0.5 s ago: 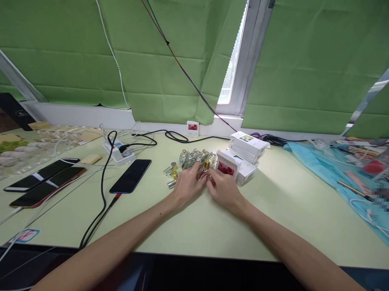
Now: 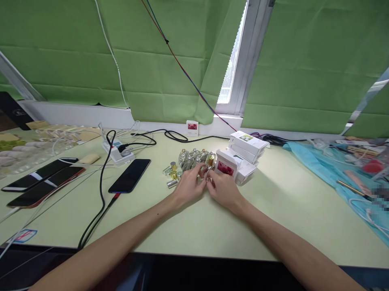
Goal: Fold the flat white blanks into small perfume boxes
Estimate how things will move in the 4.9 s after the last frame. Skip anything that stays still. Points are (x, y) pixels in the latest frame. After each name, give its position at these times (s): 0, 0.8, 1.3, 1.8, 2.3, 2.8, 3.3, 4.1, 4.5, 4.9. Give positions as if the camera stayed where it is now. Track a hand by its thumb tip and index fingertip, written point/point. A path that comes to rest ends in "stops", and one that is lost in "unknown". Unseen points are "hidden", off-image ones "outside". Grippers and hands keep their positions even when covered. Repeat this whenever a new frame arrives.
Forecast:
white perfume box with red picture: (226, 167) (226, 167) (226, 167) (226, 167) (226, 167) (227, 170) (233, 150) (238, 155) stops
small glass perfume bottle with gold cap: (210, 164) (211, 164) (212, 163) (212, 163) (216, 160) stops
left hand: (205, 178)/(208, 168) (206, 183)/(211, 169) (204, 178)/(208, 168) (204, 177)/(208, 169) (209, 165)/(209, 155) (224, 162)/(223, 165) (226, 141)/(221, 147) (225, 146)/(222, 151) (212, 149)/(213, 148) (212, 155)/(213, 154)
right hand: (210, 181)/(208, 181) (210, 180)/(208, 176) (210, 180)/(209, 179) (214, 171)/(210, 170) (204, 189)/(197, 183) (198, 195)/(195, 200) (197, 195)/(196, 199) (201, 186)/(197, 187) (208, 181)/(202, 175) (210, 178)/(207, 178)

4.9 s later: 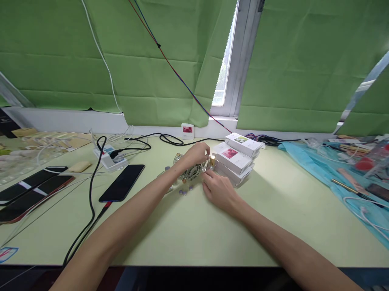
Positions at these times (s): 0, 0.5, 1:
left hand: (208, 158)/(209, 157) (208, 157)/(208, 159) (208, 163)/(207, 167)

